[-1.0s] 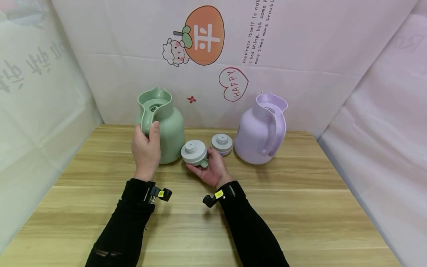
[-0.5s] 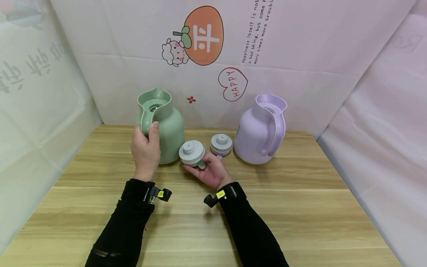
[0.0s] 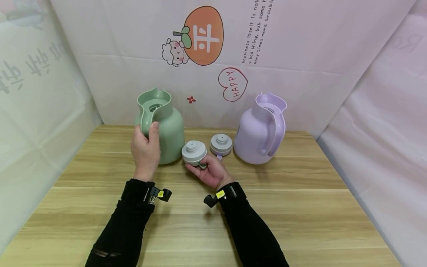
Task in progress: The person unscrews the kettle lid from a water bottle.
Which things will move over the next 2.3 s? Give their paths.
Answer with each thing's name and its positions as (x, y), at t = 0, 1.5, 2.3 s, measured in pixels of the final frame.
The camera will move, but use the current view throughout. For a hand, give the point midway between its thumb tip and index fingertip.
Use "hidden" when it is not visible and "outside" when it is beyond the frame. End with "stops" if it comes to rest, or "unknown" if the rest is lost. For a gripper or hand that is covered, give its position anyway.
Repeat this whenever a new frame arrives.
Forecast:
gray and green kettle lid: (194, 153) (197, 145) (197, 144)

